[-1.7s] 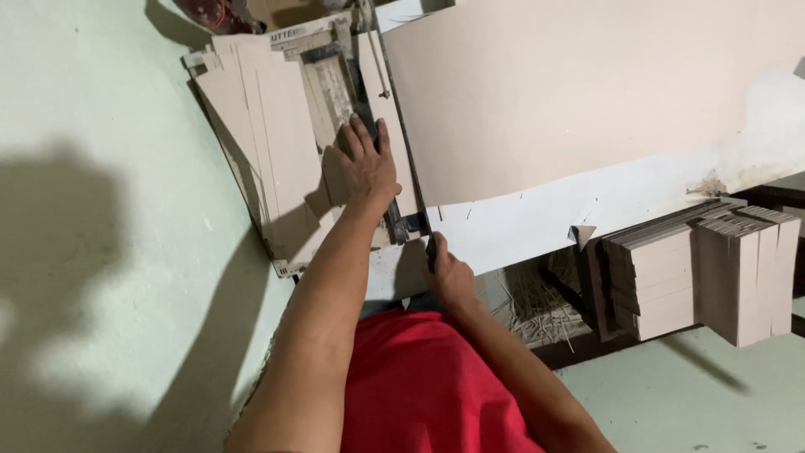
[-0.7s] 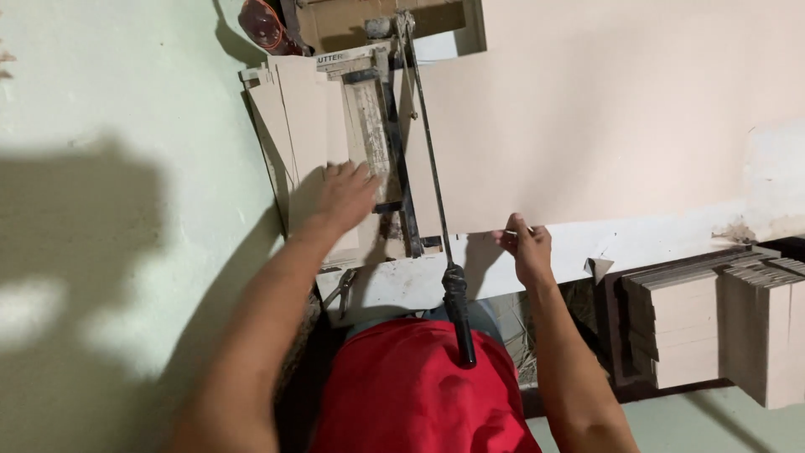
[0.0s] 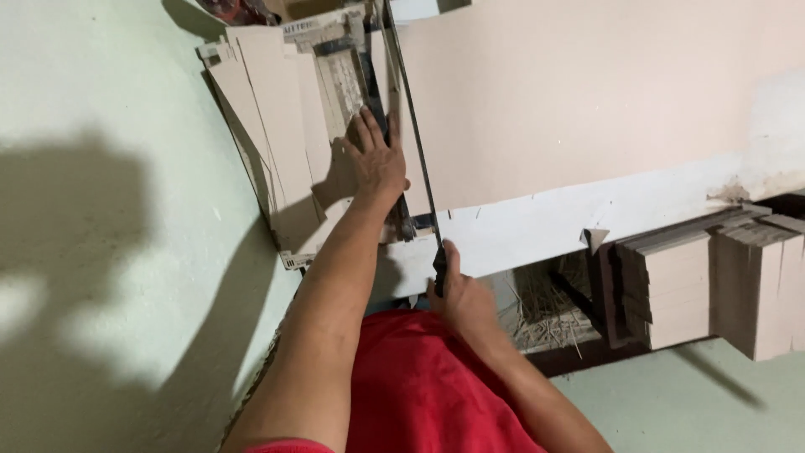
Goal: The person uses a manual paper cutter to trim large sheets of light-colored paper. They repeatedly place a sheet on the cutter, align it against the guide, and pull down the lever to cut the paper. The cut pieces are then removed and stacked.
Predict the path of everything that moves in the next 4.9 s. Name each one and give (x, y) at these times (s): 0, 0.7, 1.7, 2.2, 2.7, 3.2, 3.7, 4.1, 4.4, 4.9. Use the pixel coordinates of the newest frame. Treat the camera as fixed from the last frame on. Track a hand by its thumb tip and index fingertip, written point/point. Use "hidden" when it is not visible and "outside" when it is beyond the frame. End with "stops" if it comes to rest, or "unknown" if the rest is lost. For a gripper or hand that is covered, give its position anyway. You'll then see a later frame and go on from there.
paper cutter lever with black handle: (424, 176) (437, 205) (437, 205) (422, 173) (436, 205) (436, 205) (436, 205) (426, 175) (436, 190) (438, 205)
large beige paper sheet: (572, 101) (572, 101) (572, 101) (572, 101) (572, 101) (552, 102) (550, 97) (550, 97) (550, 97) (556, 100)
beige paper strip: hidden hidden hidden (397, 118) (346, 134) (301, 132) hidden hidden hidden hidden
beige paper strip: hidden hidden hidden hidden hidden hidden hidden (399, 111) (406, 121) (305, 134)
left hand: (407, 183)/(389, 118) (394, 210)/(389, 217) (408, 184)/(392, 120) (406, 186)/(392, 118) (384, 217)/(378, 221) (366, 183)/(371, 170) (406, 184)/(391, 119) (412, 184)/(394, 116) (411, 182)/(408, 125) (337, 207)/(336, 215)
right hand: (426, 282)/(446, 240) (523, 200)/(532, 200) (468, 225)/(474, 224) (439, 274)/(451, 234) (528, 203)/(537, 204) (507, 189)/(507, 200) (477, 212)/(475, 222) (437, 272)/(448, 237) (433, 292)/(465, 239) (549, 173)/(544, 184)

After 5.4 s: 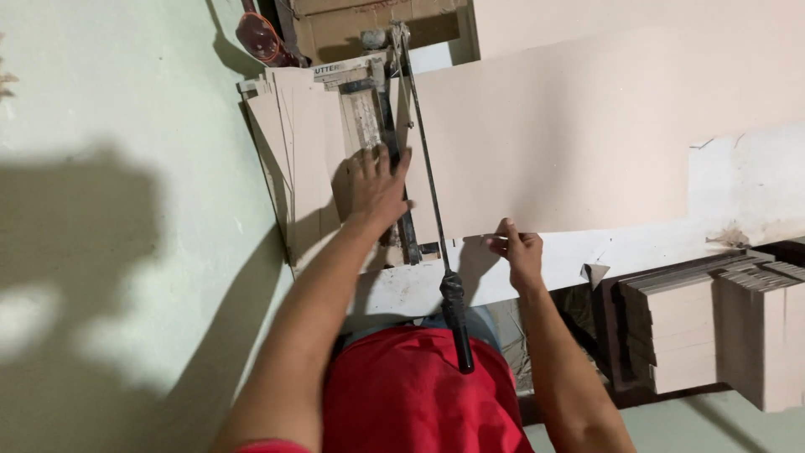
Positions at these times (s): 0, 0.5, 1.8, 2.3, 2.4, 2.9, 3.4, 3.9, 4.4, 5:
paper cutter lever with black handle: (440, 233) (435, 205) (441, 227) (441, 227) (441, 227) (441, 227) (441, 227) (441, 227) (441, 227) (436, 212)
large beige paper sheet: (543, 141) (537, 144) (537, 144) (590, 149) (652, 138) (654, 161) (636, 150) (538, 160) (562, 140) (535, 135)
left hand: (412, 204)/(406, 155) (415, 209)/(404, 150) (357, 196)/(307, 144) (317, 157)/(269, 130) (318, 154)/(271, 146) (333, 172)/(273, 151) (374, 232)/(352, 192) (402, 241)/(397, 214) (426, 210)/(409, 160) (418, 211)/(406, 152)
right hand: (508, 220)/(500, 229) (419, 313)/(454, 262) (547, 243)/(562, 240) (641, 236)/(654, 214) (755, 226)/(752, 255) (731, 95)/(762, 39) (602, 217)/(600, 230) (501, 235)/(502, 242) (496, 219)/(491, 224) (439, 307)/(456, 265)

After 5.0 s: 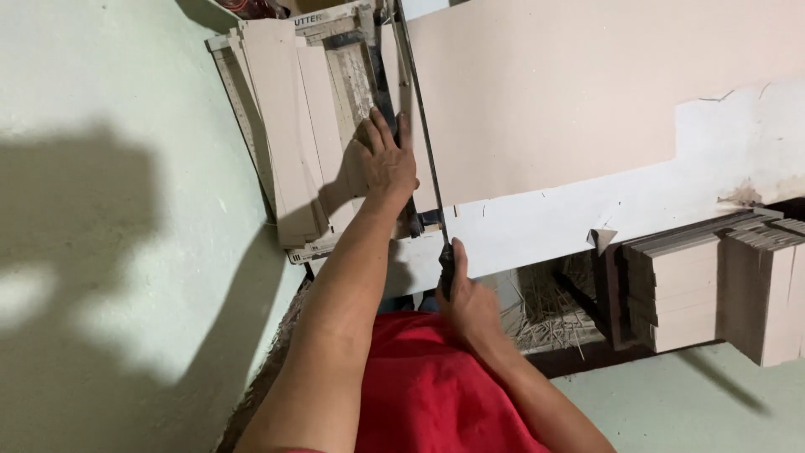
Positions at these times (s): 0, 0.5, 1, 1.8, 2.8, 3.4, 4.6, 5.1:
paper cutter lever with black handle: (435, 182) (431, 169) (441, 202) (441, 202) (439, 191) (437, 197) (431, 175) (441, 200)
beige paper strip: hidden (409, 109) (375, 133) hidden hidden hidden hidden hidden
beige paper strip: hidden hidden hidden hidden (412, 118) (280, 129) (273, 130) hidden
beige paper strip: hidden hidden hidden hidden hidden hidden (408, 116) (346, 123)
left hand: (415, 182)/(399, 117) (413, 183)/(399, 116) (409, 206)/(401, 214) (416, 181)/(405, 129) (415, 189)/(412, 134) (315, 198)/(323, 191) (414, 187)/(401, 117) (388, 212)/(382, 222)
right hand: (441, 284)/(458, 238) (448, 269)/(454, 231) (497, 242)/(488, 233) (510, 188)/(502, 196) (439, 289)/(465, 240) (550, 181)/(550, 189) (444, 267)/(456, 229) (515, 215)/(517, 220)

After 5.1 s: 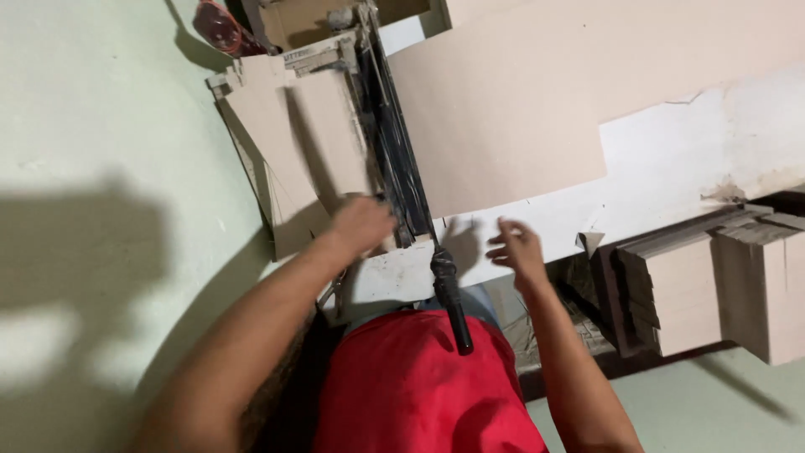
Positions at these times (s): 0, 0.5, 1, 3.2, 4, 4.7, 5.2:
paper cutter lever with black handle: (428, 210) (428, 210) (428, 210) (428, 210) (428, 210) (419, 191) (424, 203)
large beige paper sheet: (499, 116) (487, 136) (484, 117) (487, 112) (470, 122) (466, 113) (466, 113)
beige paper strip: (333, 145) (285, 139) hidden hidden hidden hidden hidden
left hand: (378, 224)/(372, 235) (313, 211)/(316, 194) (386, 187)/(377, 142) (373, 223)/(369, 229) (297, 146)/(242, 118) (398, 188)/(381, 134) (411, 185)/(407, 150)
right hand: (494, 219)/(500, 224) (502, 209)/(505, 223) (480, 199)/(470, 211) (491, 236)/(487, 234) (488, 200)/(481, 209) (410, 290)/(444, 238) (433, 282)/(453, 241)

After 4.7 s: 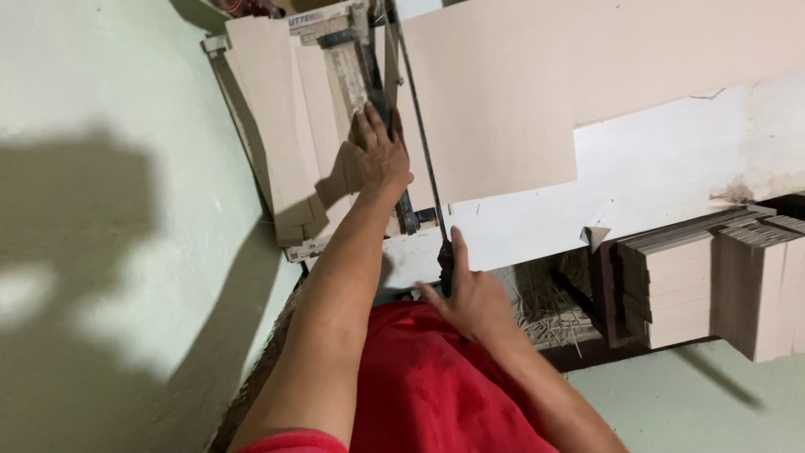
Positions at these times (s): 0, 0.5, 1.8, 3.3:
paper cutter lever with black handle: (433, 182) (438, 195) stops
large beige paper sheet: (484, 103) (484, 103) (497, 99) (466, 105)
left hand: (407, 175)/(392, 117) (421, 173)/(420, 136) (300, 170)/(269, 132) (408, 182)/(393, 122)
right hand: (419, 285)/(455, 232) (443, 279)/(464, 236) (407, 137)/(400, 115) (454, 228)/(460, 224)

